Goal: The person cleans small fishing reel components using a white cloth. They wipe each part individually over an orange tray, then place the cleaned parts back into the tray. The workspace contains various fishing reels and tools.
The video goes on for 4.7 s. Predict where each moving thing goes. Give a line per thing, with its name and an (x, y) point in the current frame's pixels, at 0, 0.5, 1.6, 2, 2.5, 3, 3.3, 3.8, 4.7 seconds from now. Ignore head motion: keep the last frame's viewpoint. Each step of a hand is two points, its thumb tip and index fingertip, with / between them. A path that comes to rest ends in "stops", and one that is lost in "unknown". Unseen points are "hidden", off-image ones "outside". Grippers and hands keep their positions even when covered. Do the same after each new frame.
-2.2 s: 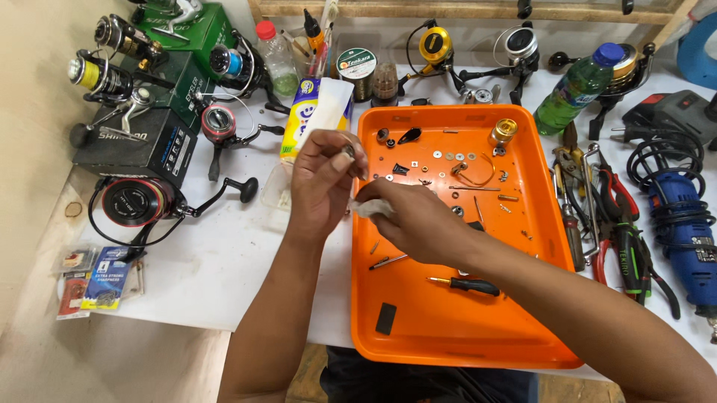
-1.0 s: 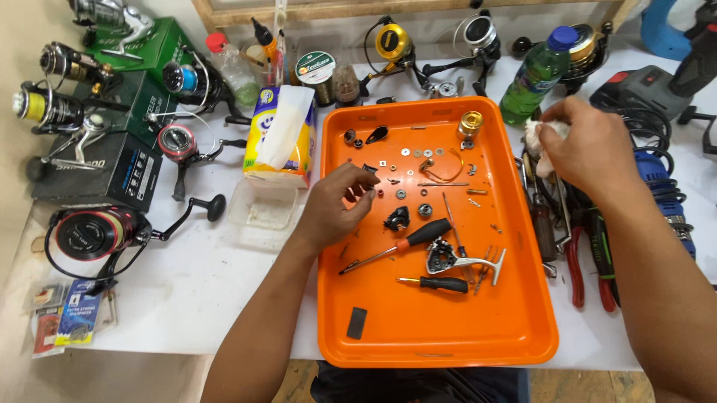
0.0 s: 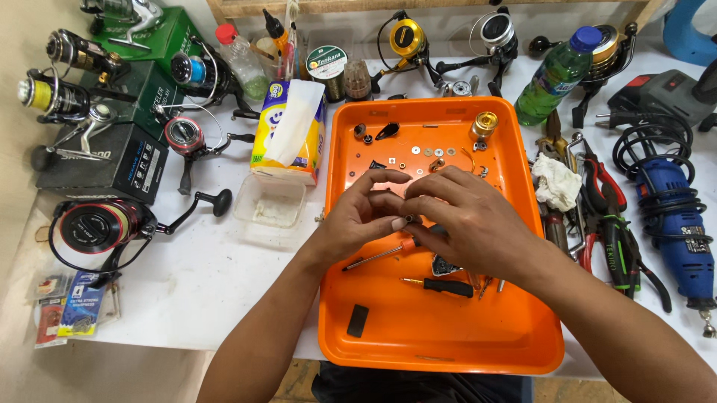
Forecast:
crumpled white cloth: (555, 181) (555, 181) (555, 181) (555, 181) (555, 181) (555, 181) (555, 181) (555, 181) (510, 178)
small brass pinion shaft: (408, 221) (384, 193) hidden hidden (417, 230) (422, 226) (420, 223) (423, 216) (424, 212)
small metal ball bearing: (413, 219) (477, 207) (472, 213) stops
left hand: (401, 222)/(406, 182) (388, 183)/(385, 191) (415, 215)/(411, 207) (423, 227)/(422, 224) (413, 229)/(420, 225) (412, 227)/(414, 220) (415, 225)/(415, 218) (411, 217)/(412, 213) (412, 214)/(413, 211)
right hand: (402, 222)/(407, 212) (480, 212)/(481, 203) (465, 214)/(468, 205) (443, 221)/(453, 225) (429, 232)/(427, 228) (425, 225)/(427, 221) (428, 225)/(428, 219) (458, 209)/(450, 204) (530, 194)/(522, 174)

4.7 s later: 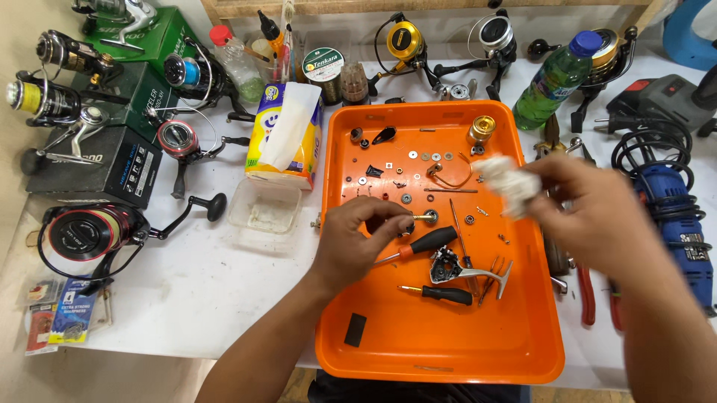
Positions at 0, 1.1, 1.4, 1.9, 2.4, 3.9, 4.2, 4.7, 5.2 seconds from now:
crumpled white cloth: (507, 184) (418, 226) (418, 225) (423, 230) (428, 238) (417, 222) (420, 218) (491, 172) (559, 160)
left hand: (408, 220)/(410, 217) (412, 221)/(411, 215) (414, 225)/(414, 222) (414, 227)/(415, 223) (416, 230)/(421, 230) (410, 225)/(412, 227) (410, 225)/(410, 224) (400, 220)/(398, 222) (404, 221)/(404, 214)
right hand: (527, 200)/(520, 179) (428, 224)/(425, 222) (427, 226)/(428, 228) (432, 227)/(431, 224) (437, 234)/(434, 232) (419, 227)/(421, 224) (429, 217)/(432, 218) (502, 175)/(512, 169) (575, 154)/(576, 145)

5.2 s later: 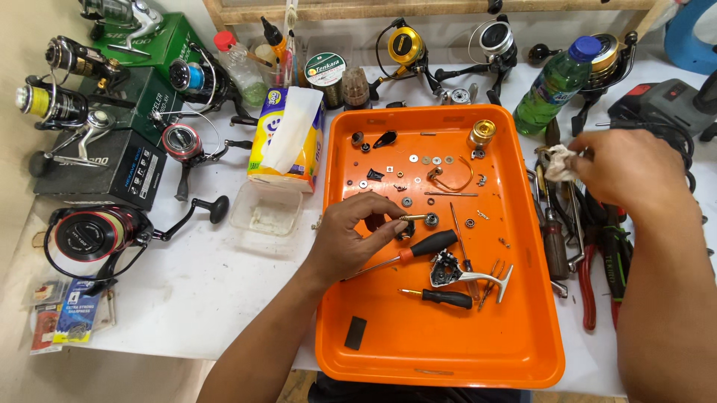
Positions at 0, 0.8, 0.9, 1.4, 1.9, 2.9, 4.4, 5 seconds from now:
crumpled white cloth: (559, 163) (544, 175) (544, 175) (549, 175) (549, 175) (549, 175) (542, 154) (556, 166)
small brass pinion shaft: (413, 217) (418, 227) (420, 229) (419, 229) (480, 183) (429, 224) (415, 228) (418, 226)
left hand: (403, 224)/(404, 217) (411, 232)/(410, 223) (413, 233)/(412, 225) (411, 231)/(413, 224) (413, 230)/(404, 226) (418, 232)/(421, 219) (404, 238)/(406, 230) (405, 231)/(403, 226)
right hand: (576, 158)/(577, 149) (537, 171)/(543, 155) (491, 203)/(491, 184) (429, 235)/(426, 232) (488, 185)/(499, 186) (442, 222)/(436, 221) (547, 158)/(568, 155) (550, 170)/(570, 160)

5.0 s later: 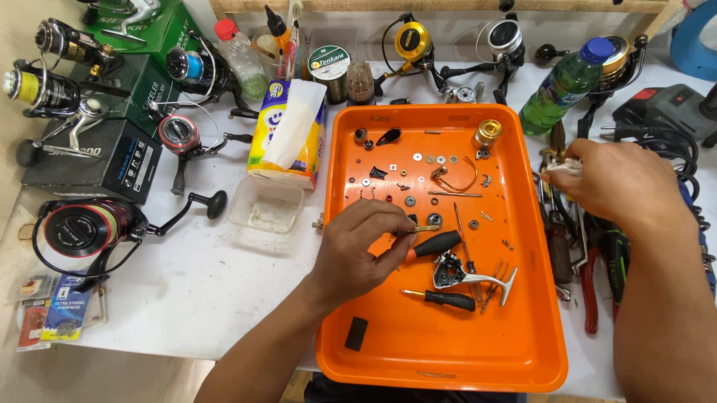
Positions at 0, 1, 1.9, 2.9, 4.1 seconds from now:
crumpled white cloth: (563, 169) (559, 190) stops
small brass pinion shaft: (426, 228) (426, 235) (405, 198) (441, 243) (438, 252)
small black sandpaper piece: (356, 334) (356, 334) hidden (446, 245) hidden
left hand: (412, 233)/(411, 228) (427, 238)/(426, 230) (398, 212)/(397, 211) (439, 257)/(433, 248) (444, 265)/(429, 262)
right hand: (556, 173)/(577, 163) (437, 234)/(444, 236) (365, 335)/(371, 332) (454, 246)/(456, 232) (447, 246)/(441, 248)

